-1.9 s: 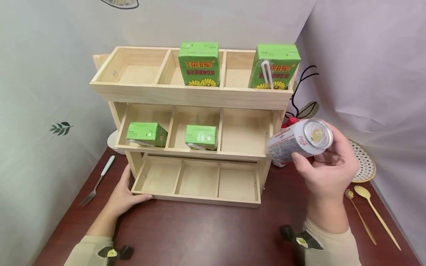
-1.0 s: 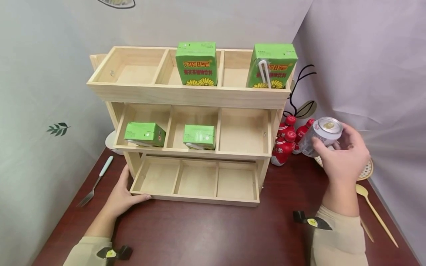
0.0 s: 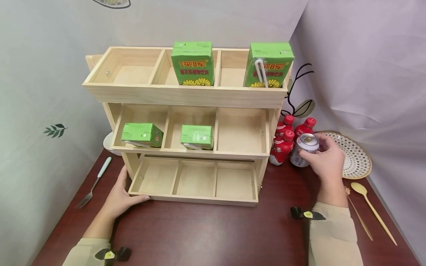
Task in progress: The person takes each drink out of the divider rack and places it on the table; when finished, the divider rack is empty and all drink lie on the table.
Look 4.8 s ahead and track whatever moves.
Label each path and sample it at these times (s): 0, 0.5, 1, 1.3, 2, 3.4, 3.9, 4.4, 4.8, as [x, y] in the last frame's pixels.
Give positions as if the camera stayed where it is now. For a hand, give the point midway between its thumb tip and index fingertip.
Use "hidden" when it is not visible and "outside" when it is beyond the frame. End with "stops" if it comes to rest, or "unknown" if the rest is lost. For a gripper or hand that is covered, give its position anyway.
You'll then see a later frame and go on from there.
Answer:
silver soda can: [304, 151] [301, 153] [302, 153] [302, 152] [303, 152] [298, 158] stops
right hand: [308, 142] [306, 145] [307, 145] [308, 145] [309, 145] [270, 139] [253, 143] [238, 146] [223, 145]

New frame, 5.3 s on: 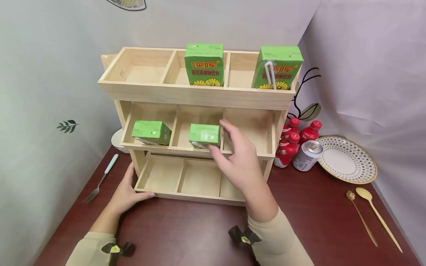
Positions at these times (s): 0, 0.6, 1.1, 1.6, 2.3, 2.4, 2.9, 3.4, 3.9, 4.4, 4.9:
green drink carton: [204, 137] [205, 138] [205, 138] [210, 137] [218, 137] [223, 136] [262, 130] [302, 140] [309, 148] [297, 159] [289, 168]
right hand: [212, 135] [211, 136] [211, 138] [217, 136] [230, 138] [235, 136] [278, 131] [320, 143] [326, 151] [311, 159] [300, 166]

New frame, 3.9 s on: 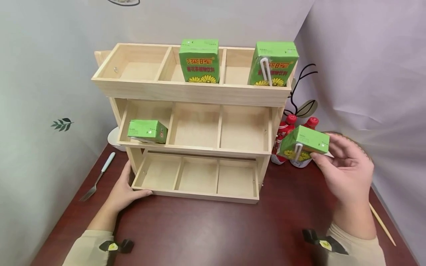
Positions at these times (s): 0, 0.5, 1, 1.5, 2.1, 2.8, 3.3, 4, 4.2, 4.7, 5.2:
green drink carton: [304, 145] [292, 156] [285, 164] [284, 167] [283, 167] [284, 167] [278, 167] stops
right hand: [322, 148] [307, 156] [297, 163] [293, 165] [294, 165] [295, 164] [314, 153] [289, 154] [268, 157] [235, 153] [219, 150]

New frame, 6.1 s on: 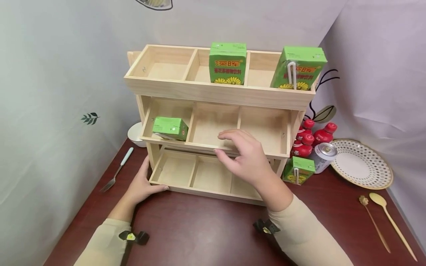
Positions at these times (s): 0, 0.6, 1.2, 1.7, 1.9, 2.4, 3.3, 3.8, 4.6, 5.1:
green drink carton: [170, 129] [170, 129] [170, 129] [170, 129] [170, 129] [170, 129] [172, 133] [180, 131] [204, 150] [225, 165]
right hand: [214, 144] [201, 144] [187, 142] [178, 130] [173, 128] [171, 126] [178, 134] [189, 135] [214, 150] [233, 163]

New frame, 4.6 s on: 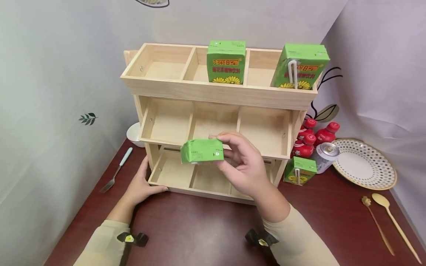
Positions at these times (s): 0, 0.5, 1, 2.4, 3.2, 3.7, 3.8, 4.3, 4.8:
green drink carton: [202, 151] [224, 166] [248, 184] [314, 197] [323, 193] [328, 185] [328, 184] [330, 178] [329, 178]
right hand: [212, 151] [232, 165] [256, 185] [331, 198] [339, 192] [342, 185] [343, 184] [345, 177] [345, 176]

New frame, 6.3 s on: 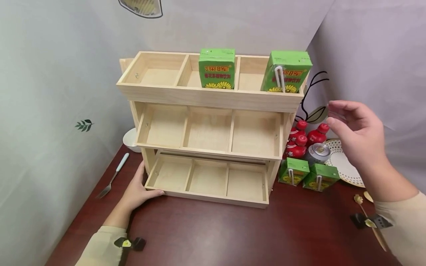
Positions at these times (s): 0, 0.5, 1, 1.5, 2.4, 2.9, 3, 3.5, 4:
green drink carton: [286, 72] [286, 72] [286, 72] [287, 73] [292, 73] [305, 67] [311, 65] [330, 79] [335, 118]
right hand: [332, 113] [331, 87] [317, 65] [298, 68] [305, 74] [325, 72] [333, 72] [357, 87] [367, 125]

